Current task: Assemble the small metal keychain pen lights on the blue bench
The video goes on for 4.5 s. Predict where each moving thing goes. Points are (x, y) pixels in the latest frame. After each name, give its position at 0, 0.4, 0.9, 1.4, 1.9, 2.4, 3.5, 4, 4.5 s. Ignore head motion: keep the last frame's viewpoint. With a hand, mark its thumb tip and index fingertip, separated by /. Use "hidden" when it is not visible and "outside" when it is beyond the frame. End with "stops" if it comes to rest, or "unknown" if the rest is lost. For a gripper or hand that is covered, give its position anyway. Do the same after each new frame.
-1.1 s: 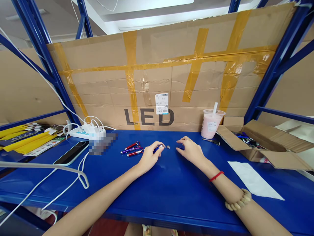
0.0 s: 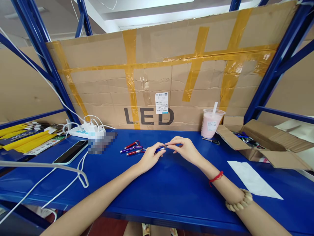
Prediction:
small silver metal cap: (166, 146) (166, 149) (167, 153) (166, 154) (165, 151) (167, 158) (171, 157) (166, 148) (168, 144)
left hand: (165, 150)/(166, 148) (166, 151)/(167, 152) (165, 154)/(168, 155) (163, 155)/(166, 157) (162, 153)/(167, 152) (163, 149)/(165, 149) stops
right hand: (167, 147)/(165, 146) (167, 148)/(164, 143) (166, 155)/(169, 154) (164, 154)/(170, 162) (162, 150)/(169, 159) (166, 148)/(167, 148) (170, 162)/(171, 158) (167, 149)/(164, 147) (169, 144)/(168, 144)

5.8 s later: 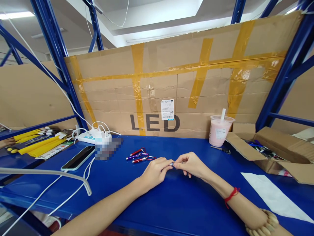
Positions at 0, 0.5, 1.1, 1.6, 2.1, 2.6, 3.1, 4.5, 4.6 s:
blue metal pen light: (170, 165) (168, 161) (166, 158) (161, 155) (160, 156) (164, 156) (166, 158) (168, 156) (168, 156)
small silver metal cap: (173, 165) (173, 160) (168, 170) (167, 169) (168, 168) (169, 164) hidden (171, 167) (171, 167)
left hand: (171, 165)/(176, 165) (172, 161)/(177, 160) (171, 156)/(173, 157) (166, 152)/(169, 152) (166, 153)/(168, 153) (169, 155)/(171, 155) (171, 156)/(173, 157) stops
right hand: (171, 165)/(174, 167) (171, 162)/(174, 164) (171, 158)/(172, 159) (168, 172)/(169, 169) (172, 170)/(168, 169) (171, 166)/(169, 166) (171, 168)/(168, 167) (172, 169)/(174, 167) (173, 168)/(174, 166)

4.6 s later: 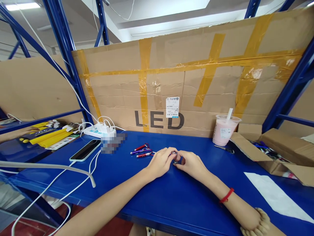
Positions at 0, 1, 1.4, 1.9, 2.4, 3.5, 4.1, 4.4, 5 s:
blue metal pen light: (173, 153) (172, 151) (172, 152) (172, 151) (173, 153) (171, 154) (173, 159) (174, 163) (173, 159)
small silver metal cap: (175, 163) (176, 153) (177, 151) (178, 149) (176, 151) (179, 148) (178, 160) (178, 163) (176, 158)
left hand: (174, 154)/(178, 154) (174, 151)/(176, 150) (173, 152)/(175, 152) (174, 153)/(175, 152) (175, 155)/(175, 157) (176, 155)/(176, 153) (176, 161)/(175, 162) (176, 163)/(175, 165) (174, 159)/(176, 159)
right hand: (177, 164)/(178, 162) (177, 156)/(177, 155) (179, 151)/(176, 149) (179, 149)/(177, 149) (178, 151)/(178, 151) (181, 148)/(180, 148) (177, 159)/(178, 159) (178, 163)/(179, 166) (175, 158)/(180, 167)

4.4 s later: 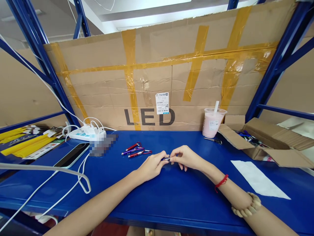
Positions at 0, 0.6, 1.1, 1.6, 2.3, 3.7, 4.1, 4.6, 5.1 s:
blue metal pen light: (165, 159) (165, 156) (163, 150) (164, 151) (165, 152) stops
small silver metal cap: (169, 159) (167, 155) (166, 150) (167, 151) (168, 152) stops
left hand: (168, 160)/(167, 162) (165, 156)/(168, 155) (163, 151)/(166, 150) (164, 152)/(166, 152) (165, 153)/(168, 152) (165, 155)/(167, 156) (165, 154)/(166, 154) (166, 157)/(167, 155) (166, 156)/(169, 154)
right hand: (169, 159)/(170, 162) (166, 155)/(171, 163) (168, 151)/(168, 148) (168, 153)/(168, 151) (168, 152)/(169, 152) (168, 154)/(169, 154) (168, 151)/(169, 153) (167, 155)/(169, 156) (167, 155)/(169, 156)

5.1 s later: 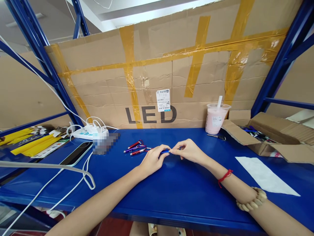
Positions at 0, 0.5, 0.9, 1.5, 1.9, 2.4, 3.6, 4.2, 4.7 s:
left hand: (168, 153)/(171, 151) (167, 151)/(170, 148) (168, 150)/(169, 147) (168, 150)/(169, 147) (171, 152)/(172, 152) (170, 157)/(172, 157) (166, 147)/(169, 148) (170, 152)/(172, 153) (168, 153)/(171, 154)

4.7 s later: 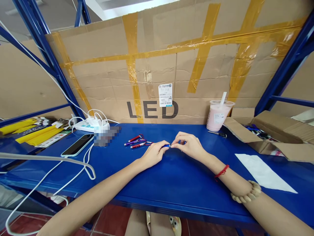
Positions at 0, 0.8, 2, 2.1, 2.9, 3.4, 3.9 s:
right hand: (171, 144)/(173, 146) (170, 144)/(171, 145) (168, 146)/(174, 154) (168, 145)/(174, 153) (174, 142)/(173, 142) (173, 143)/(174, 145) (171, 144)/(173, 145)

